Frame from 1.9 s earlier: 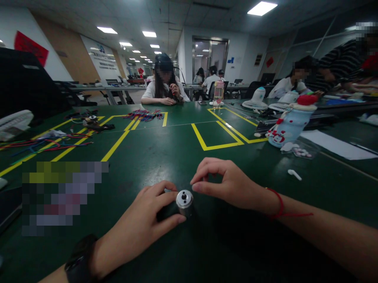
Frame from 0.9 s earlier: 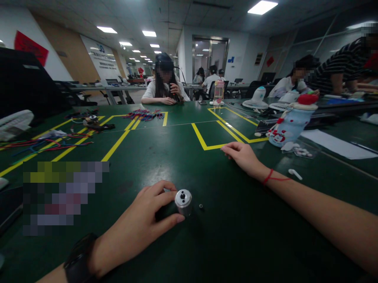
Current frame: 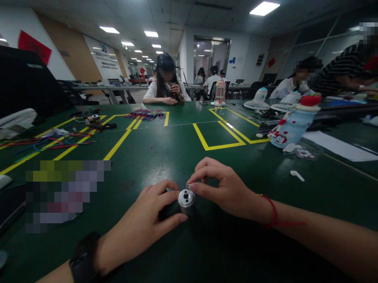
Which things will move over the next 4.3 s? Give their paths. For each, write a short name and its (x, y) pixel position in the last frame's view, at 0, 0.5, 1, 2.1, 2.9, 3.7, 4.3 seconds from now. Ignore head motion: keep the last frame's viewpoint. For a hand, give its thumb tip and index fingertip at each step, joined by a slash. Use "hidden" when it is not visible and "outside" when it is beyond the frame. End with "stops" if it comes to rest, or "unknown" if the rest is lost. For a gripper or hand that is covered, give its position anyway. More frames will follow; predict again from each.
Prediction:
small metal nut: (188, 186) (184, 196) (184, 196) (200, 199) (201, 207) (186, 190) (189, 195)
left hand: (184, 215)/(188, 204) (183, 215)/(186, 204) (179, 217)/(183, 206) (185, 207)/(188, 197) (182, 213)/(185, 203) (184, 210)/(188, 197) (190, 214)/(192, 202)
right hand: (190, 191)/(188, 188) (192, 194)/(189, 188) (221, 147)/(221, 150) (205, 205)/(201, 200) (226, 148)/(224, 151) (191, 193)/(187, 189) (208, 169)/(204, 169)

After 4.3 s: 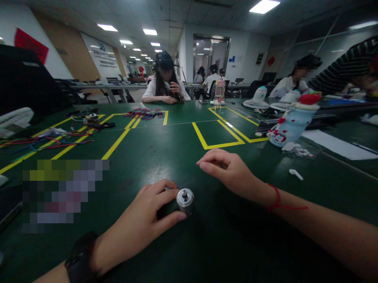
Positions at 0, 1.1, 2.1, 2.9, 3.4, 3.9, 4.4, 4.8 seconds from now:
small metal nut: (185, 194) (185, 194) (190, 200) (197, 207) (190, 193) (181, 191) stops
left hand: (182, 214)/(186, 201) (177, 213)/(182, 202) (173, 208)/(177, 198) (177, 215)/(180, 205) (173, 216)/(178, 203) (179, 211)/(184, 199) stops
right hand: (202, 167)/(198, 167) (189, 183)/(187, 178) (194, 207)/(188, 202) (215, 154)/(215, 157) (191, 199)/(189, 194) (183, 199)/(182, 192) (211, 151)/(209, 156) (209, 153)/(208, 157)

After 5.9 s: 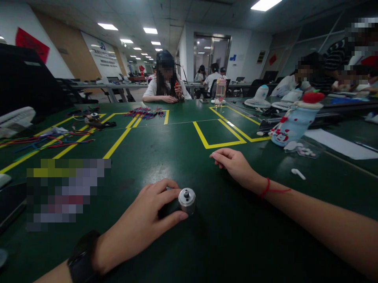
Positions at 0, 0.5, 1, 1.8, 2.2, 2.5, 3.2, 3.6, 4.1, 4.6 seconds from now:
small metal nut: (187, 193) (184, 190) (206, 208) (203, 207) (193, 193) (185, 188) (191, 194) (191, 194) (191, 194) (198, 188)
left hand: (184, 213)/(188, 202) (182, 211)/(186, 198) (190, 215)/(192, 203) (184, 215)/(188, 203) (179, 207)/(182, 197) (183, 210)/(186, 198) (201, 212)/(203, 199) (193, 215)/(196, 203) (185, 215)/(189, 202) (184, 214)/(187, 201)
right hand: (213, 154)/(210, 157) (185, 197)/(182, 188) (211, 218)/(205, 209) (218, 157)/(218, 159) (195, 197)/(194, 194) (188, 192)/(186, 189) (218, 169)/(215, 173) (226, 146)/(222, 154) (203, 173)/(202, 170) (201, 192)/(200, 189)

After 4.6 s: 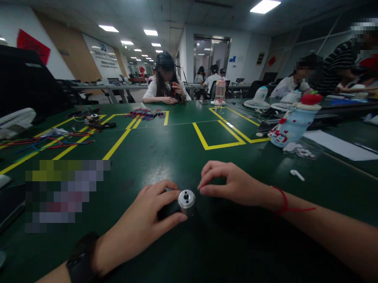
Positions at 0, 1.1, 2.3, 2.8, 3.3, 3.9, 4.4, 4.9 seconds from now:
small metal nut: (198, 189) (205, 211) (187, 189) (183, 189) (188, 188) (191, 190) (184, 196) (184, 196)
left hand: (184, 215)/(187, 202) (186, 218)/(189, 204) (186, 209)/(190, 197) (182, 209)/(186, 198) (181, 207)/(191, 183) (178, 207)/(191, 186) (179, 219)/(183, 206) (182, 213)/(185, 197)
right hand: (201, 193)/(200, 190) (218, 161)/(218, 162) (190, 192)/(188, 190) (184, 190)/(182, 189) (189, 189)/(186, 187) (193, 196)/(188, 187) (224, 145)/(224, 145) (198, 177)/(195, 176)

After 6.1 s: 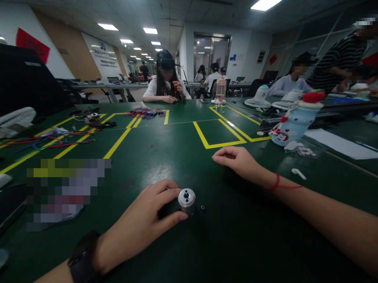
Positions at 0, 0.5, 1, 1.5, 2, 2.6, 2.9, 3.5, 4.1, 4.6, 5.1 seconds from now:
small metal nut: (203, 208) (203, 208) (187, 185) (187, 191) (188, 194) (188, 194) (190, 179) (208, 201) (208, 201) (198, 184) (193, 191)
left hand: (185, 212)/(188, 203) (183, 213)/(186, 203) (184, 210)/(189, 197) (185, 209)/(190, 195) (190, 214)/(194, 202) (186, 211)/(187, 199) (185, 214)/(187, 202) (192, 205)/(194, 197) (198, 210)/(199, 199) (189, 211)/(193, 200) (193, 209)/(197, 198)
right hand: (215, 159)/(214, 159) (212, 173)/(211, 168) (192, 189)/(187, 182) (195, 199)/(186, 190) (226, 143)/(222, 150) (196, 181)/(193, 178) (192, 184)/(191, 181) (211, 185)/(207, 181) (226, 154)/(224, 155) (201, 190)/(199, 183) (199, 197)/(193, 191)

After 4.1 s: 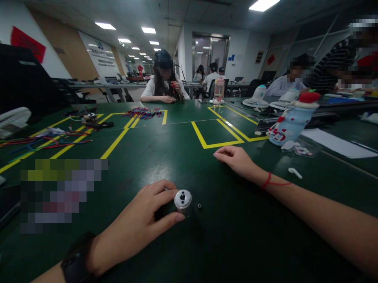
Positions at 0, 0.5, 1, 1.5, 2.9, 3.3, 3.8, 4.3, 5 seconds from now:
small metal nut: (199, 206) (184, 187) (179, 194) (175, 198) (193, 196) (186, 202) (186, 202) (179, 185) (168, 195)
left hand: (182, 214)/(185, 202) (173, 215)/(178, 203) (179, 212)/(183, 201) (174, 216)/(178, 206) (179, 202)/(182, 194) (170, 204)/(174, 196) (168, 214)/(172, 203) (170, 208)/(175, 198) (165, 214)/(170, 203)
right hand: (216, 155)/(214, 156) (183, 193)/(183, 186) (181, 201)/(176, 195) (217, 144)/(216, 149) (196, 200)/(193, 197) (201, 155)/(201, 157) (203, 162)/(203, 162) (180, 189)/(179, 185) (207, 146)/(205, 152)

